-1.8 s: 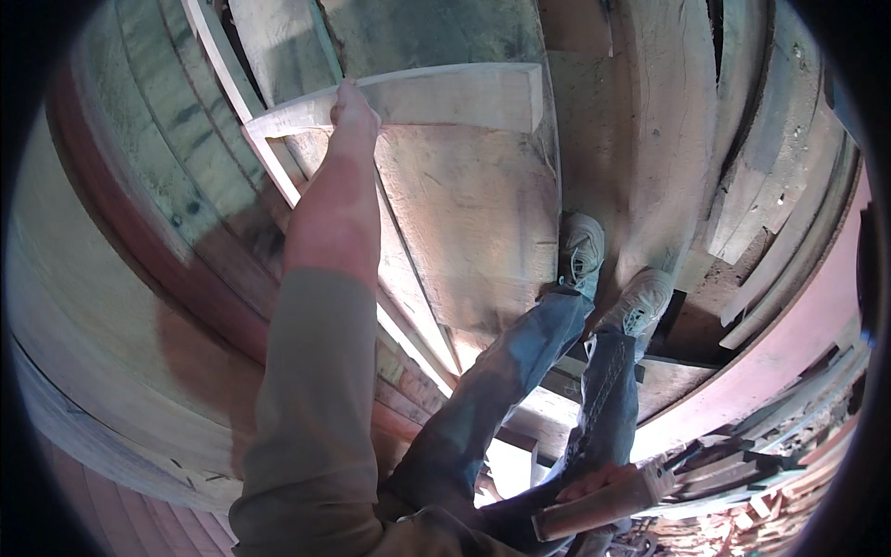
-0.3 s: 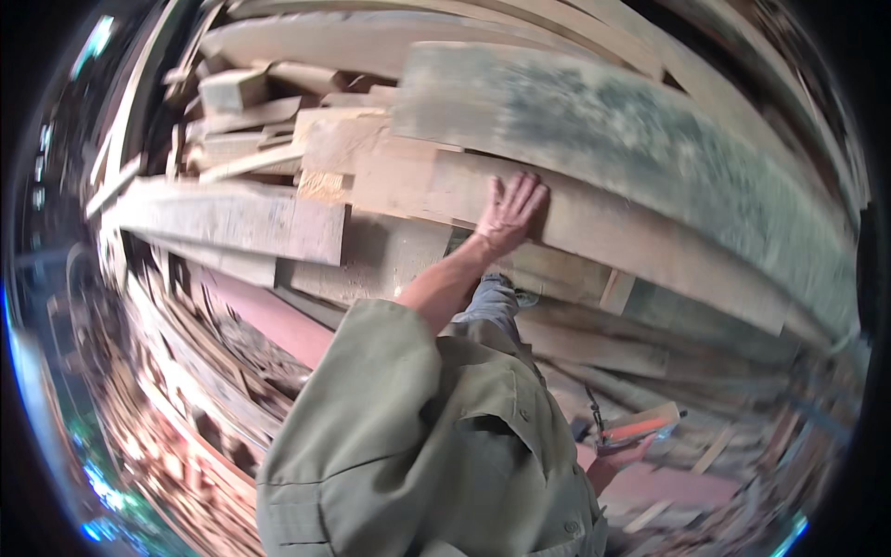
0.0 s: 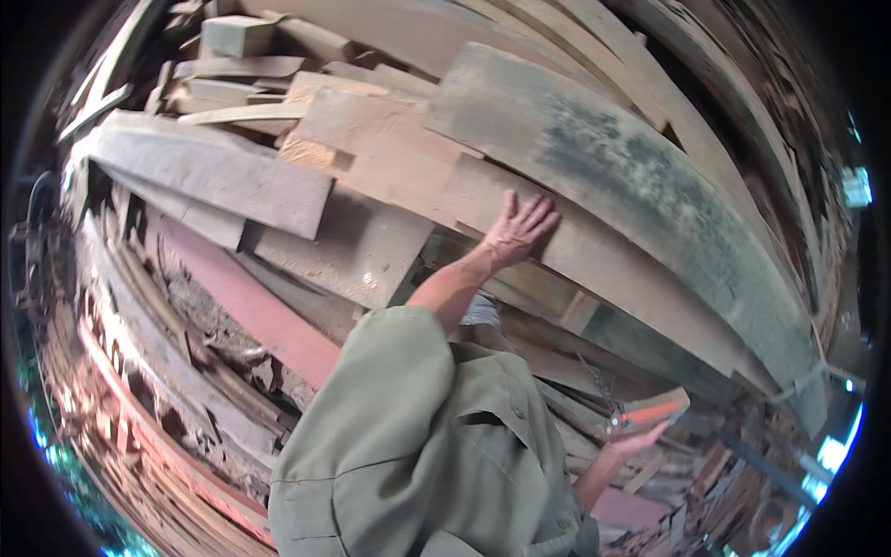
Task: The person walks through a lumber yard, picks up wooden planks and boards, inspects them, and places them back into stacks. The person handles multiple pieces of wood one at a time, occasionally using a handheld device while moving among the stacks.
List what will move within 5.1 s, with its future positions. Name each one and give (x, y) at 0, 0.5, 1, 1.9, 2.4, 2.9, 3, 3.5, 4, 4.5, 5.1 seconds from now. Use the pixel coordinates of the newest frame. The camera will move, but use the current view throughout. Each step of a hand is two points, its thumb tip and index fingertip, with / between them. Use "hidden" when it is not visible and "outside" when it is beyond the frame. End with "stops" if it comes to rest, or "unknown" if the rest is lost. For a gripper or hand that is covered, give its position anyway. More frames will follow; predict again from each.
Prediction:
orange handheld device with antenna: (649, 414) (612, 423) (596, 450) (636, 466) (608, 462) (604, 468) (606, 467) (591, 472) (589, 472) (577, 470) (587, 454)
left hand: (533, 243)/(555, 212) (519, 242)/(551, 199) (510, 241)/(543, 197) (535, 240)/(552, 216) (522, 245)/(540, 209) (504, 243)/(533, 208) (502, 242)/(532, 208) (498, 240)/(529, 210) (501, 238)/(531, 208) (501, 239)/(531, 209) (493, 239)/(524, 212)
right hand: (668, 425)/(662, 406) (631, 440)/(630, 422) (612, 470)/(613, 451) (659, 473)/(653, 458) (630, 476)/(627, 457) (624, 482)/(622, 464) (626, 481)/(624, 464) (612, 485)/(608, 468) (606, 488)/(606, 471) (596, 485)/(597, 467) (607, 467)/(604, 452)

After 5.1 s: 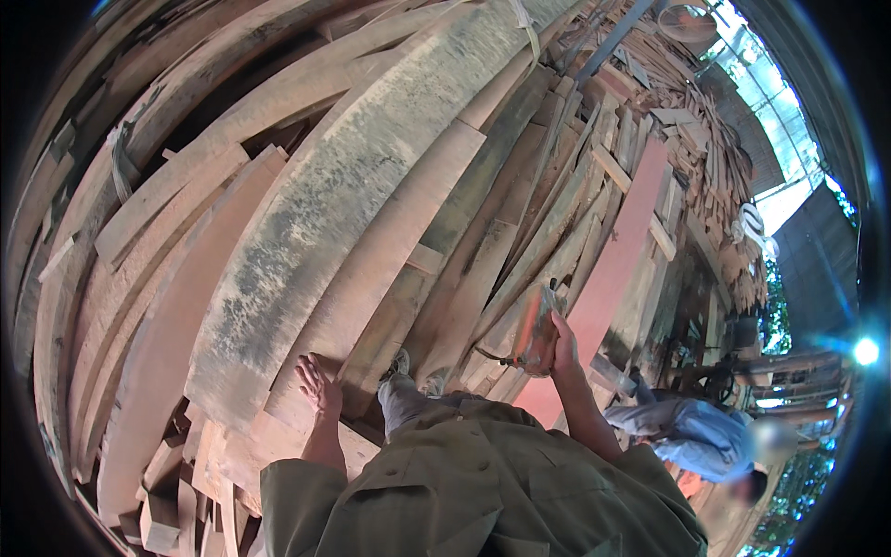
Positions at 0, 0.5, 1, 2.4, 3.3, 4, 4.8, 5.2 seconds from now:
orange handheld device with antenna: (537, 331) (521, 300) (508, 290) (493, 284) (533, 302) (406, 342) (224, 438) (198, 346)
left hand: (333, 383)/(310, 355) (337, 383)/(315, 357) (341, 387)/(323, 365) (338, 390)/(317, 364) (336, 355)/(316, 335) (302, 485)/(283, 486) outside outside
right hand: (557, 311)/(542, 307) (539, 279)/(522, 277) (518, 262)/(504, 266) (506, 258)/(493, 262) (538, 279)/(525, 282) (398, 318)/(390, 315) (204, 413)/(208, 406) (184, 318)/(188, 316)

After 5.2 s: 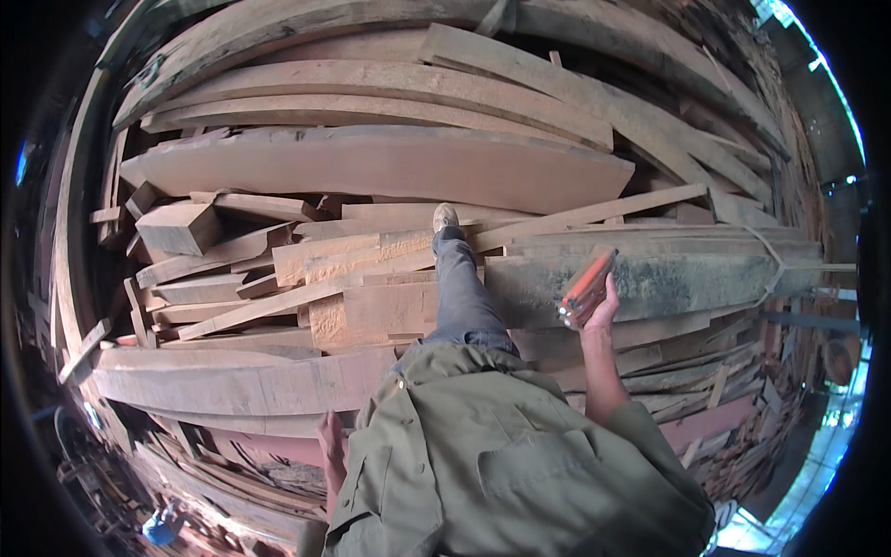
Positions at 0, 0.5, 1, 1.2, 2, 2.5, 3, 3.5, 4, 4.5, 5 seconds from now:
orange handheld device with antenna: (589, 287) (605, 218) (588, 159) (556, 117) (572, 94) (595, 107) (621, 56) (673, 137) (701, 156) (726, 150) (752, 166)
left hand: (331, 405)/(338, 411) (293, 296)/(282, 307) (278, 246)/(275, 261) (372, 75)/(370, 85) (563, 79)/(560, 117) (589, 87)/(588, 107) (491, 17)/(483, 22) (571, 23)/(558, 28) (589, 26)/(584, 24) (696, 59)/(690, 62) (686, 66)/(683, 64)
right hand: (613, 274)/(596, 262) (627, 204)/(610, 206) (614, 149)/(598, 155) (578, 117)/(561, 116) (593, 96)/(578, 112) (608, 112)/(588, 116) (641, 68)/(617, 57) (686, 143)/(672, 143) (712, 161)/(699, 160) (738, 156)/(725, 156) (760, 171)/(750, 169)

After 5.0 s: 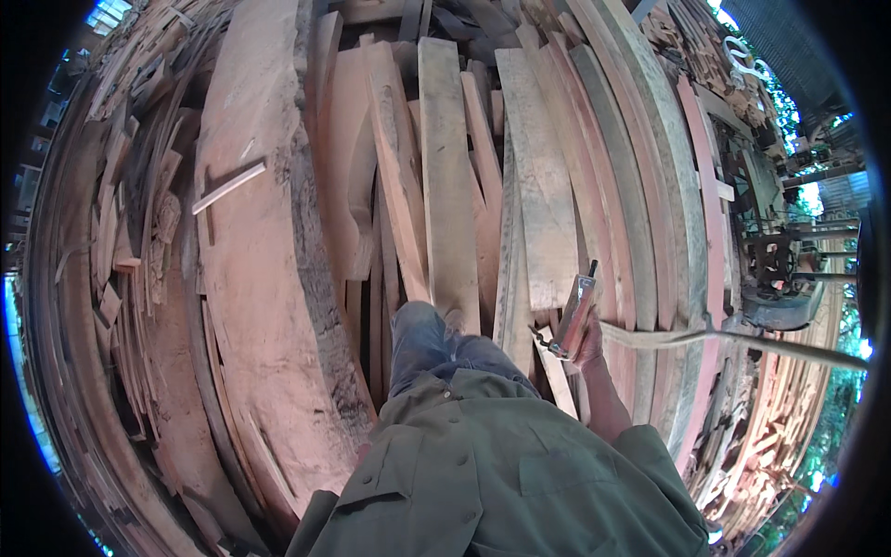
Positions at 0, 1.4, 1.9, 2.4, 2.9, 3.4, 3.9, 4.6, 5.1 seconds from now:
orange handheld device with antenna: (574, 317) (535, 146) (484, 128) (461, 124) (467, 116) (464, 119) (503, 118) (496, 122) (489, 132)
wide pale cracked board: (537, 178) (537, 178) (522, 154) (530, 153) (511, 128) (527, 141) stops
left hand: (364, 417)/(373, 430) (423, 72)/(418, 75) (489, 74)/(484, 85) (503, 69)/(501, 75) (459, 73)/(458, 80) (458, 55)/(450, 56) (594, 44)/(607, 31) (603, 29)/(616, 28) (582, 51)/(590, 49)
right hand: (594, 311)/(572, 308) (556, 139)/(540, 149) (501, 133)/(486, 128) (465, 129)/(470, 128) (470, 117)/(473, 119) (469, 123)/(471, 120) (506, 123)/(508, 122) (506, 132)/(508, 132) (497, 141)/(500, 143)

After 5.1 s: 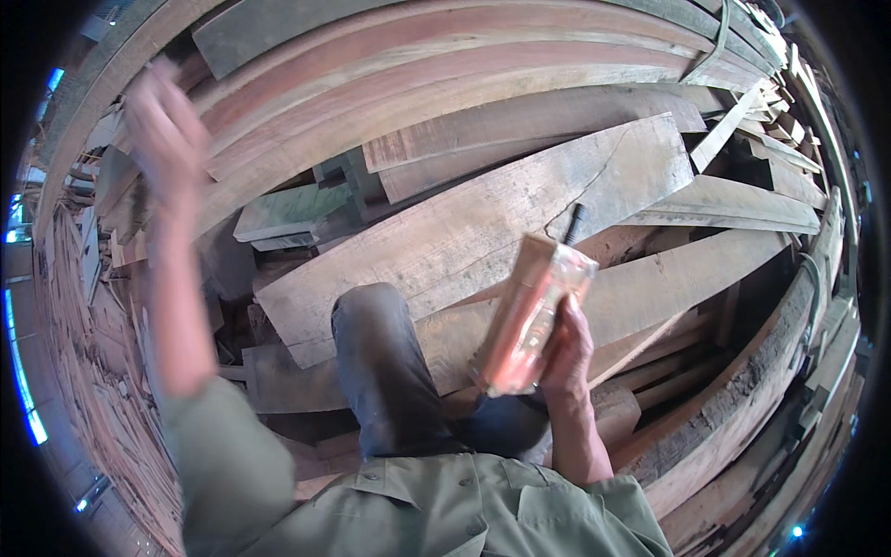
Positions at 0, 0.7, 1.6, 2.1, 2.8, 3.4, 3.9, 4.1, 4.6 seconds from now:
orange handheld device with antenna: (533, 315) (626, 445) (580, 412) (562, 382) (573, 375) (533, 374) (521, 343) (518, 321) (527, 324)
reddish-brown wooden plank: (529, 118) (526, 125) (551, 194) (545, 165) (544, 168) (536, 183) (415, 245) stops
left hand: (200, 83)/(189, 62) (373, 161)/(370, 175) (451, 262)/(441, 281) (485, 287)/(477, 229) (437, 197)/(406, 204) (422, 218)/(399, 239) (173, 350)/(166, 350) (135, 310)/(121, 304) (229, 198)/(200, 169)
right hand: (573, 299)/(544, 279) (664, 446)/(639, 393) (627, 407)/(582, 366) (607, 367)/(573, 343) (613, 357)/(589, 335) (581, 352)/(547, 334) (571, 317)/(529, 302) (565, 305)/(524, 288) (575, 308)/(535, 287)

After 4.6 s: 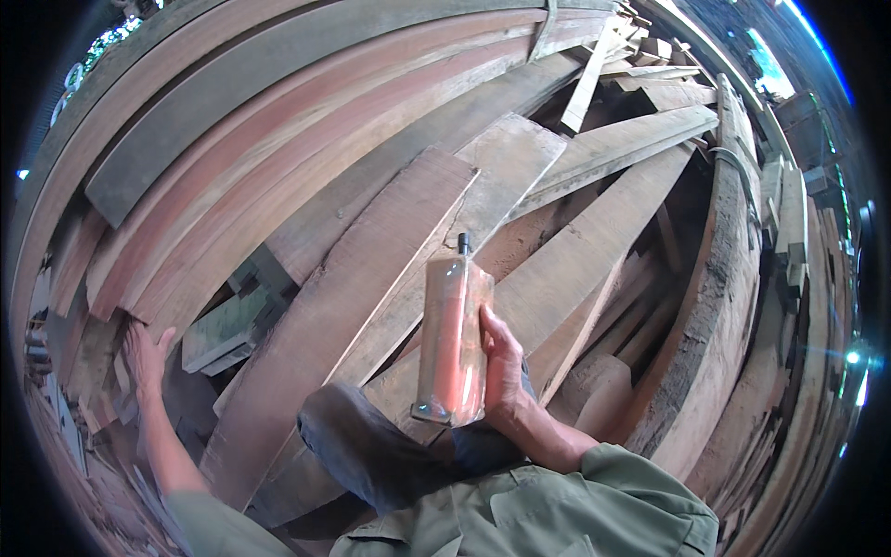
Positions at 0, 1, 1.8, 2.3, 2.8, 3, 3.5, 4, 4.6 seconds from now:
orange handheld device with antenna: (454, 341) (472, 344) (460, 346) (453, 349) (451, 345) (451, 344) (445, 340) (536, 369) (849, 300)
left hand: (165, 331)/(132, 311) (193, 347)/(155, 326) (182, 339)/(169, 326) (170, 315)/(159, 303) (169, 313)/(158, 299) (175, 318)/(164, 305) (203, 325)/(195, 310) (261, 437)/(254, 429) outside/(305, 553)
right hand: (491, 308)/(446, 306) (508, 311)/(466, 315) (491, 310)/(460, 310) (487, 312)/(454, 311) (484, 309)/(451, 310) (480, 307)/(449, 308) (479, 305)/(443, 305) (590, 293)/(534, 296) (853, 209)/(826, 212)

